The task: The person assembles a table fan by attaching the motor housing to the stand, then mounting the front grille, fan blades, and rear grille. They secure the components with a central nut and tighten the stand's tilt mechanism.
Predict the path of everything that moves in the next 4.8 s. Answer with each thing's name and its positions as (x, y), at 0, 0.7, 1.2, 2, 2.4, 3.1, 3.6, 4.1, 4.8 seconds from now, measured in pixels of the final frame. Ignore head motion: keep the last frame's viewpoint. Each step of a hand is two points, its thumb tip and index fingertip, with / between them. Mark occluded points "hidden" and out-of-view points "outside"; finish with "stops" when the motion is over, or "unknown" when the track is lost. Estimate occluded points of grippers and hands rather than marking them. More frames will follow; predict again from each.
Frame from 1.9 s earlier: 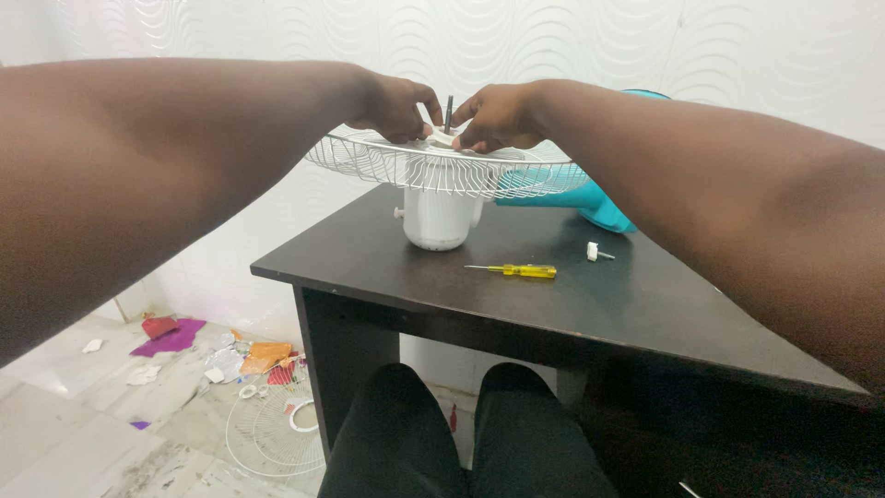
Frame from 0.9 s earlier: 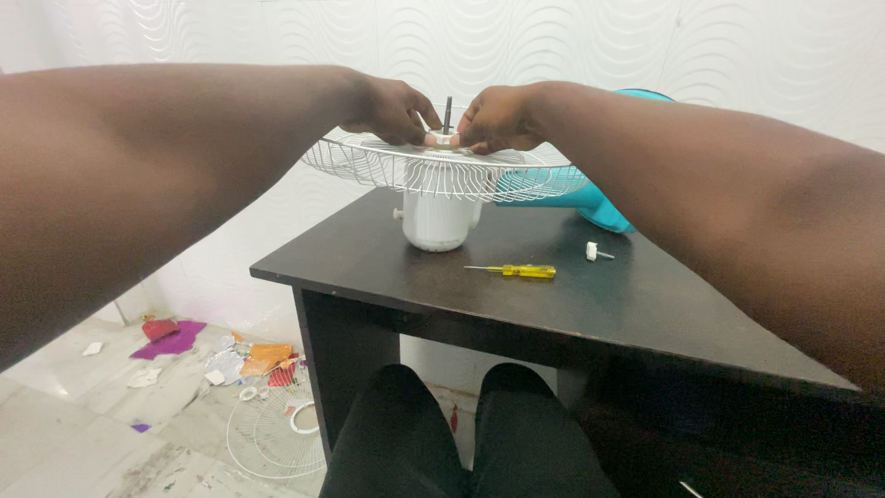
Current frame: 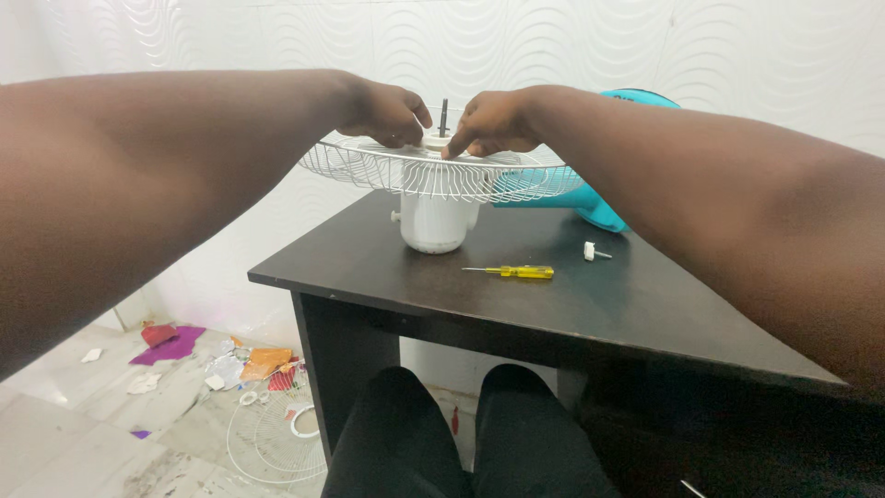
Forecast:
right hand: (444, 155)/(455, 146) (456, 139)/(448, 129) (455, 154)/(451, 145) (474, 158)/(457, 126) (471, 161)/(449, 135) (466, 156)/(464, 148) (457, 158)/(446, 141) (471, 166)/(458, 172) (468, 165)/(458, 157)

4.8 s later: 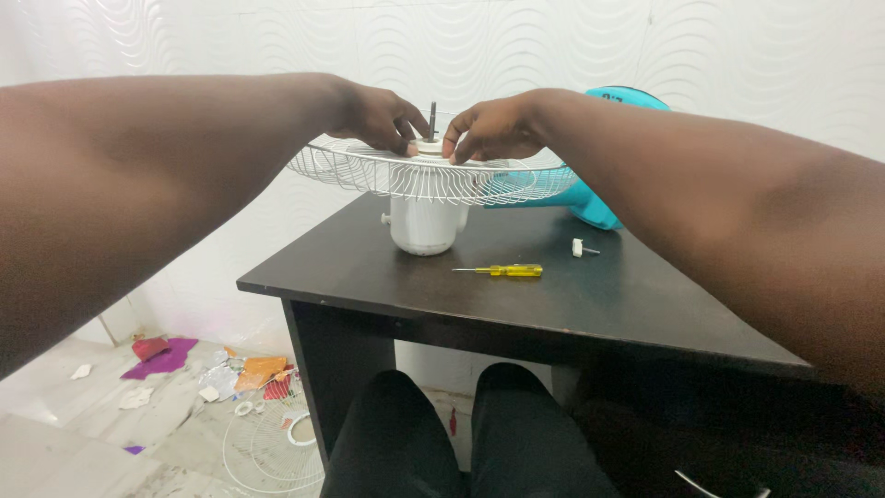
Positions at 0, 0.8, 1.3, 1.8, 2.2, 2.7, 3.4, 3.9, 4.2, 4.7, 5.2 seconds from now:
left hand: (407, 156)/(421, 133) (419, 157)/(417, 136) (420, 157)/(412, 139) (413, 154)/(413, 139) (414, 158)/(426, 135) (417, 153)/(413, 139) (405, 154)/(414, 144) (433, 154)/(406, 137) (446, 157)/(402, 142) (410, 153)/(426, 138) (441, 161)/(407, 142)
right hand: (456, 166)/(446, 158) (455, 166)/(453, 157) (452, 166)/(438, 141) (453, 166)/(451, 156) (445, 168)/(440, 158) (451, 166)/(443, 151) (449, 167)/(443, 158) (454, 169)/(440, 140) (454, 170)/(438, 149) (456, 168)/(449, 157) (458, 170)/(440, 145)

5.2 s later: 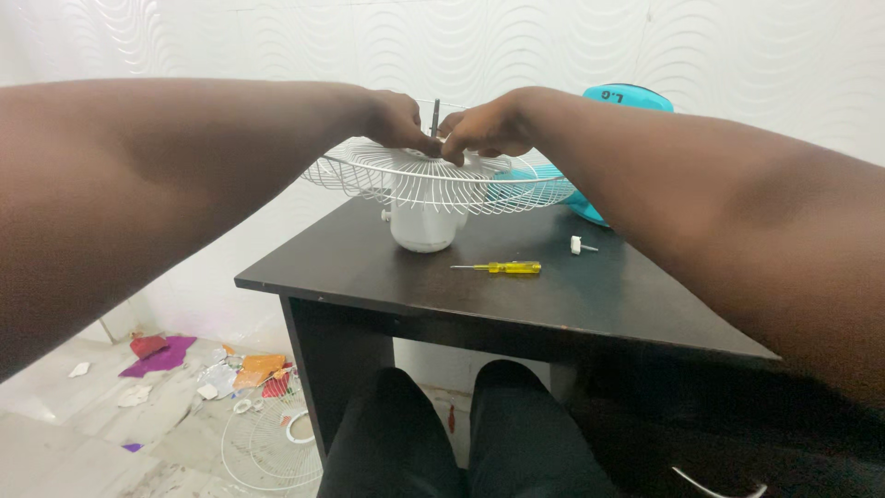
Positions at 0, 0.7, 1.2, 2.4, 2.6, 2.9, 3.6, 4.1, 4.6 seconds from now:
left hand: (439, 157)/(405, 138) (409, 148)/(411, 139) (441, 152)/(409, 139) (444, 155)/(405, 136) (445, 158)/(405, 138) (421, 155)/(416, 146) (410, 151)/(410, 139) (448, 160)/(404, 144) (429, 152)/(422, 141)
right hand: (456, 166)/(438, 140) (459, 168)/(444, 145) (459, 169)/(441, 145) (457, 170)/(439, 134) (445, 167)/(440, 136) (454, 170)/(446, 157) (454, 171)/(440, 152) (460, 174)/(440, 131) (458, 172)/(446, 155)

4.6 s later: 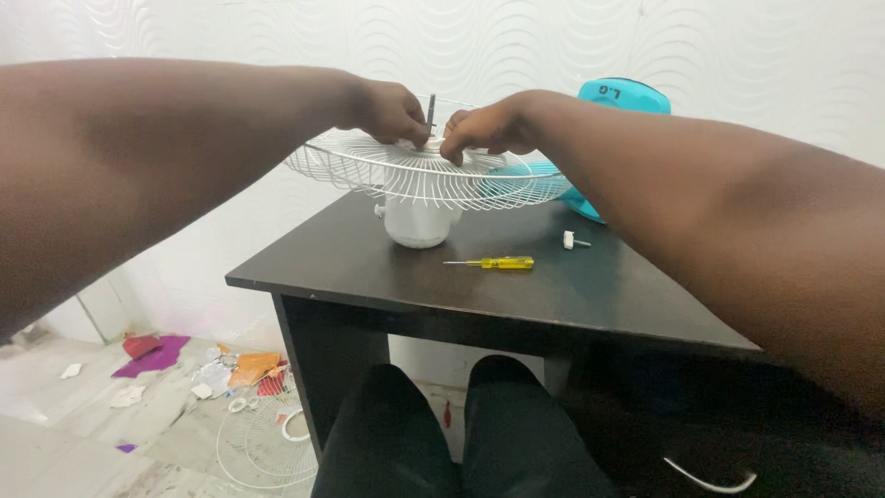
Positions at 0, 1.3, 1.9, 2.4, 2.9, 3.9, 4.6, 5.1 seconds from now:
left hand: (424, 145)/(416, 134) (425, 149)/(414, 138) (406, 149)/(425, 134) (419, 141)/(417, 137) (450, 159)/(418, 138) (405, 151)/(425, 135) (396, 140)/(417, 126) (433, 54)/(427, 62)
right hand: (453, 166)/(441, 148) (455, 167)/(439, 145) (452, 170)/(442, 159) (453, 173)/(434, 132) (456, 172)/(434, 130) (456, 175)/(445, 160) (450, 163)/(442, 156) (491, 114)/(497, 122)

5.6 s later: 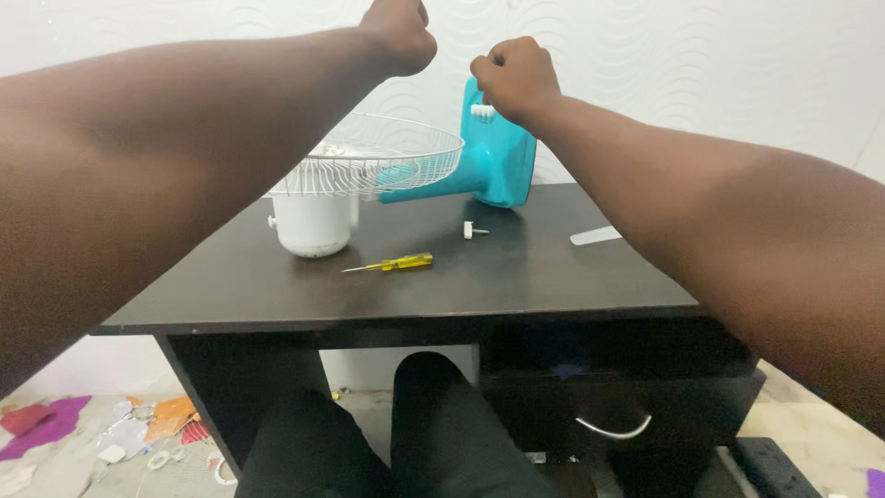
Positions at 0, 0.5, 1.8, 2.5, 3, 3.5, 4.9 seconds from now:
translucent plastic fan blade: (602, 235) (602, 235) (683, 215) (667, 152) (519, 42) (349, 63) (297, 85)
left hand: (414, 42)/(420, 22) (510, 91)/(520, 70) (638, 253)/(587, 234) (639, 129)/(593, 162) (443, 18)/(440, 39) (251, 44)/(268, 70) (102, 25)/(147, 68)
right hand: (479, 66)/(486, 88) (558, 98)/(568, 131) (696, 206)/(734, 197) (710, 124)/(722, 167) (551, 20)/(567, 38) (402, 97)/(378, 51) (378, 107)/(351, 78)

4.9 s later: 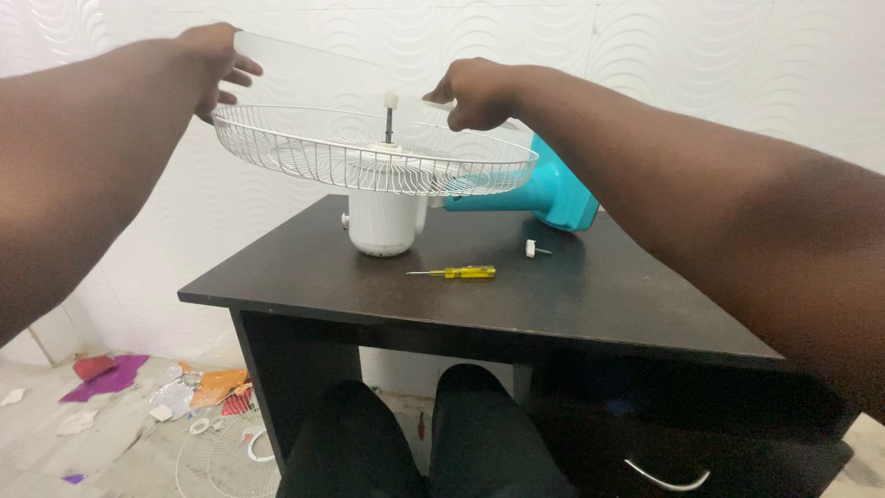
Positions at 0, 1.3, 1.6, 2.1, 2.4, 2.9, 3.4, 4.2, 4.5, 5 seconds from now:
translucent plastic fan blade: (391, 95) (391, 98) (394, 107) (394, 125) stops
left hand: (231, 32)/(259, 71) (306, 63)/(302, 103) (311, 68)/(305, 105) (298, 75)/(273, 88) (301, 71)/(293, 94) (321, 96)/(305, 120) (312, 80)/(287, 82) (383, 101)/(367, 105) (412, 95)/(382, 82) (501, 79)/(482, 64)
right hand: (460, 122)/(436, 93) (450, 126)/(415, 88) (461, 114)/(417, 93) (417, 124)/(438, 129) (451, 124)/(450, 110) (428, 142)/(451, 110) (449, 111)/(452, 104) (489, 98)/(498, 115) (519, 98)/(521, 121) (563, 109)/(561, 133)

